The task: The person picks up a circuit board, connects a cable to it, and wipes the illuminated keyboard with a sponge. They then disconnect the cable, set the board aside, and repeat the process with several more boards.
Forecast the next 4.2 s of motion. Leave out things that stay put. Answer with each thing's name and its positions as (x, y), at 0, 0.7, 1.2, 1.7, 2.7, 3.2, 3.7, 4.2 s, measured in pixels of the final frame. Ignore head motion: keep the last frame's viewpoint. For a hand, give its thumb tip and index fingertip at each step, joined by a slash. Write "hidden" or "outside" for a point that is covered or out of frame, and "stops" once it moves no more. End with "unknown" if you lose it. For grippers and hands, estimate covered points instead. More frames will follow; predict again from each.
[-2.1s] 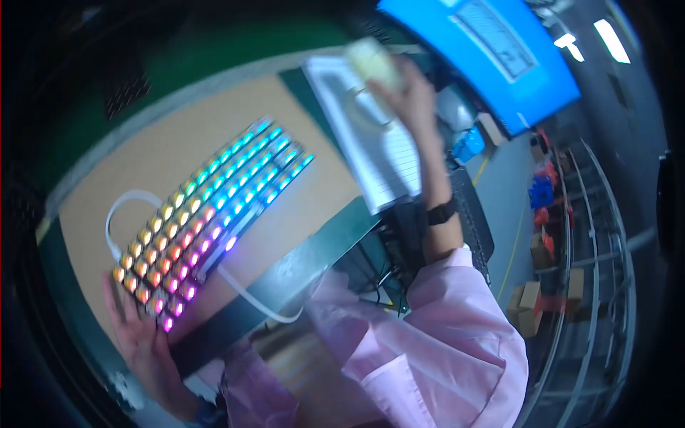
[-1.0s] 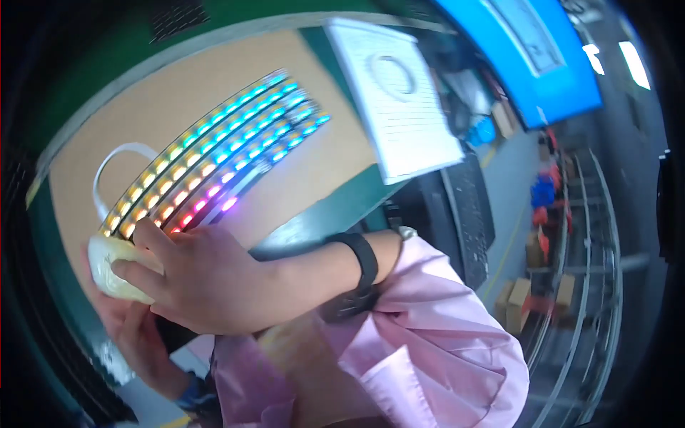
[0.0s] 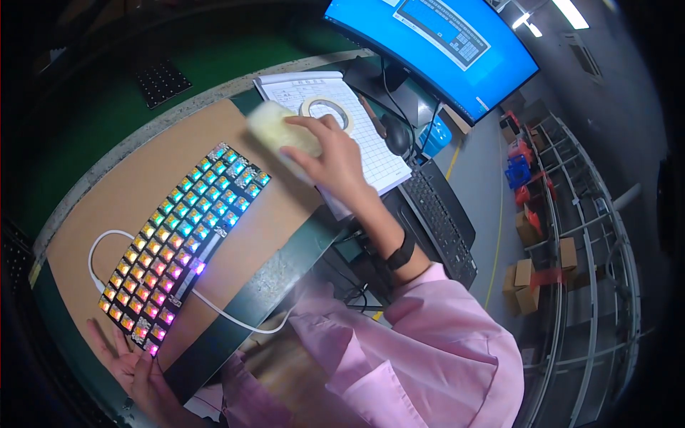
pale yellow sponge: (280, 136) (106, 302) (291, 123) (327, 101) (322, 107) stops
keyboard switch plate: (180, 244) (180, 244) (180, 244) (169, 257) (158, 213) (167, 220) stops
white USB cable: (230, 318) (230, 318) (230, 318) (230, 318) (230, 318) (230, 318) (278, 281) (284, 285)
black keyboard circuit board: (180, 246) (180, 246) (180, 246) (173, 254) (159, 203) (166, 212) (119, 152) (30, 155)
left hand: (144, 351)/(97, 315) (143, 348)/(98, 316) (147, 351)/(99, 315) (130, 327)/(91, 304) (82, 278)/(91, 292) (148, 275)/(115, 204) (148, 192)/(75, 134) unknown
right hand: (279, 156)/(284, 126) (137, 306)/(122, 284) (305, 129)/(309, 107) (330, 98)/(334, 80) (217, 121)/(229, 65) (217, 140)/(216, 93) (146, 283)/(170, 300) (210, 224)/(218, 256)

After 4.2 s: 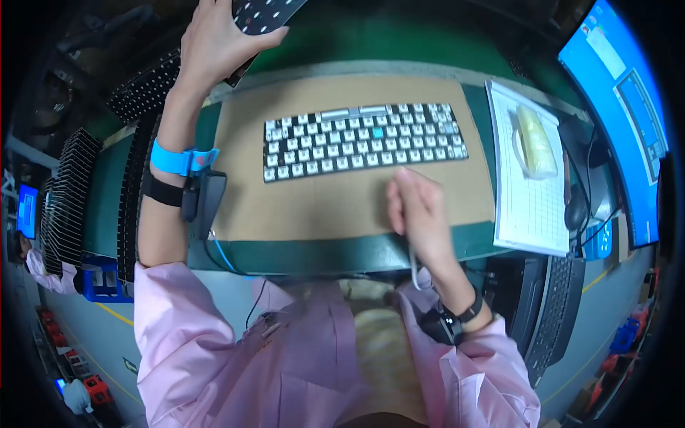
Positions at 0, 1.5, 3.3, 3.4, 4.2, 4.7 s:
white USB cable: (413, 262) (465, 271) (467, 268) (473, 265) (378, 264) (370, 262)
black keyboard circuit board: (257, 19) (548, 66) stops
black keyboard circuit board: (144, 88) (158, 81) (372, 143) (383, 153) (358, 193) (356, 200)
left hand: (285, 37)/outside (147, 106)/(139, 66) (346, 176)/(364, 107) (362, 204)/(364, 122) (345, 260)/(356, 177) (346, 255)/(353, 177)
right hand: (402, 167)/(389, 197) (481, 182)/(466, 196) (483, 171)/(469, 179) (491, 173)/(475, 184) (378, 265)/(376, 286) (370, 262)/(375, 290)

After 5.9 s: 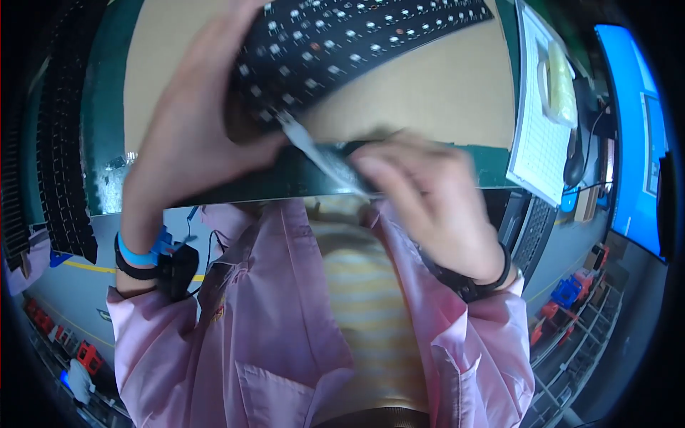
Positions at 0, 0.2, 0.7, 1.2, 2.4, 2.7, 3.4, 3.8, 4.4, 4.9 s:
pale yellow sponge: (561, 83) (561, 83) (561, 83) (561, 83) (557, 80) outside (152, 55) (523, 53) (513, 46) outside
keyboard switch plate: hidden hidden outside (341, 38) (381, 32) stops
white USB cable: (321, 160) (342, 156) stops
black keyboard circuit board: (342, 37) outside outside (348, 34) (531, 43) stops
left hand: (274, 113)/outside (194, 63)/(186, 9) outside (177, 81)/(151, 30) (174, 89)/(195, 55) (172, 92)/(188, 63) (176, 90)/(190, 56) (167, 92)/(188, 58) (165, 94)/(187, 56) (177, 105)/(190, 61)
right hand: (386, 143)/(383, 147) (515, 46)/(516, 37) (551, 23)/(562, 15) (493, 32)/outside (551, 67)/(569, 59) (337, 33)/outside (194, 61)/(204, 39) (501, 53)/(513, 30) (481, 78)/(503, 31) (445, 17)/outside

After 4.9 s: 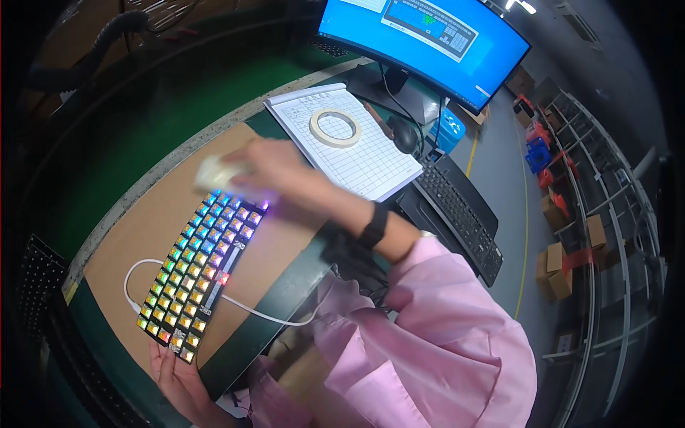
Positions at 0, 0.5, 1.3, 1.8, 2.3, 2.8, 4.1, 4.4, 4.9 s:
pale yellow sponge: (223, 177) (306, 146) (338, 117) stops
keyboard switch plate: (200, 267) (200, 267) (181, 279) (202, 259) (198, 267) (194, 269) (202, 232) stops
white USB cable: (262, 316) (262, 316) (262, 316) (262, 316) (262, 316) (262, 316) (262, 316) (212, 306) (180, 274)
black keyboard circuit board: (200, 270) (200, 270) (195, 266) (206, 260) (207, 262) (203, 262) (200, 229) (157, 190) (147, 195)
left hand: (169, 351)/(153, 323) (167, 350)/(151, 323) (168, 356)/(125, 318) (157, 344)/(124, 320) (156, 348)/(128, 322) (158, 350)/(140, 333) (187, 287)/(159, 227) (183, 236)/(125, 175) (175, 208)/(99, 166)
right hand: (235, 186)/(223, 165) (310, 150)/(307, 127) (271, 225)/(244, 174) (274, 182)/(248, 159) (279, 194)/(248, 159) (276, 214)/(244, 165) (267, 172)/(262, 148) (220, 290)/(219, 289) (179, 277)/(195, 303)

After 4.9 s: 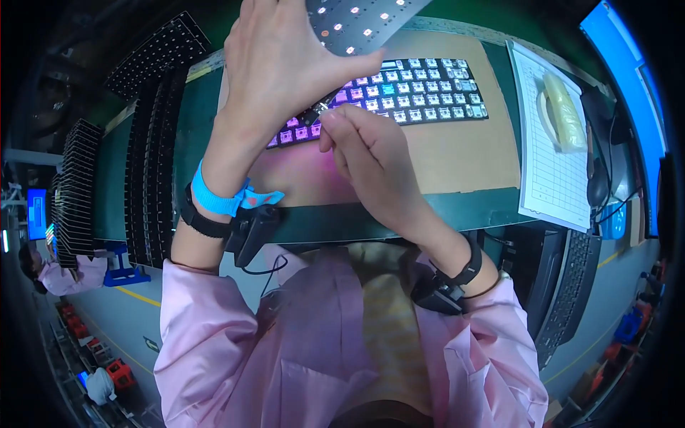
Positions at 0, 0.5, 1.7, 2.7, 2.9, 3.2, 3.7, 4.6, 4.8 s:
white USB cable: (330, 116) (434, 216) (491, 242) (506, 189) (509, 199) (509, 203) (511, 198) (515, 205) (513, 207)
black keyboard circuit board: (348, 24) outside outside hidden hidden hidden hidden hidden hidden
black keyboard circuit board: (156, 56) (156, 56) (153, 60) (375, 48) (368, 82) (384, 93) (381, 97) (375, 106) (375, 106)
left hand: (377, 49)/outside outside (157, 80)/(143, 42) (282, 42)/(342, 48) (303, 89)/(362, 108) (347, 144)/(350, 92) (323, 131)/(339, 65) (329, 141)/(341, 73) (333, 144)/(341, 74)
right hand: (330, 114)/(324, 150) (434, 109)/(415, 137) (514, 133)/(498, 145) (496, 70)/(511, 54) (472, 60)/(477, 52) (464, 90)/(486, 74) (462, 90)/(481, 75) (472, 93)/(481, 77) (473, 89)/(482, 78)

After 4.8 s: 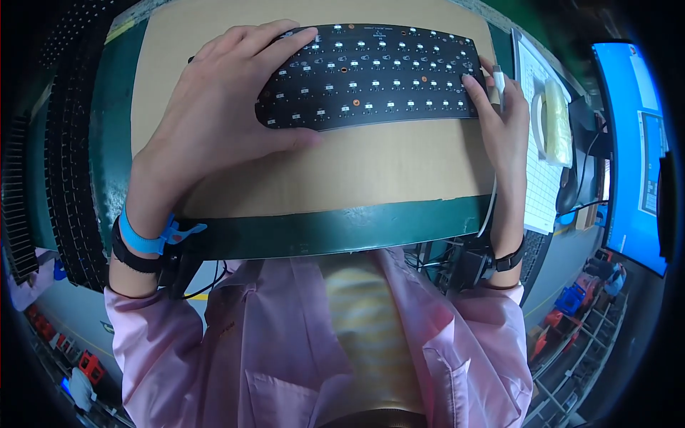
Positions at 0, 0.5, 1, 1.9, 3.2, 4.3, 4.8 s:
white USB cable: (489, 212) (380, 232) (355, 239) (315, 298) (267, 280) stops
black keyboard circuit board: (348, 75) (359, 116) (351, 150) (388, 97) (403, 56) (390, 33) (389, 35)
left hand: (288, 124)/(314, 30) (299, 201)/(335, 90) (318, 245)/(359, 112) (361, 211)/(356, 99) (311, 133)/(311, 20) (271, 61)/(273, 30) (270, 62)/(270, 31)
right hand: (474, 77)/(482, 64) (400, 202)/(373, 207) (365, 242)/(364, 254) (396, 232)/(390, 241) (517, 57)/(520, 45) (492, 50)/(491, 24) (491, 50)/(492, 25)

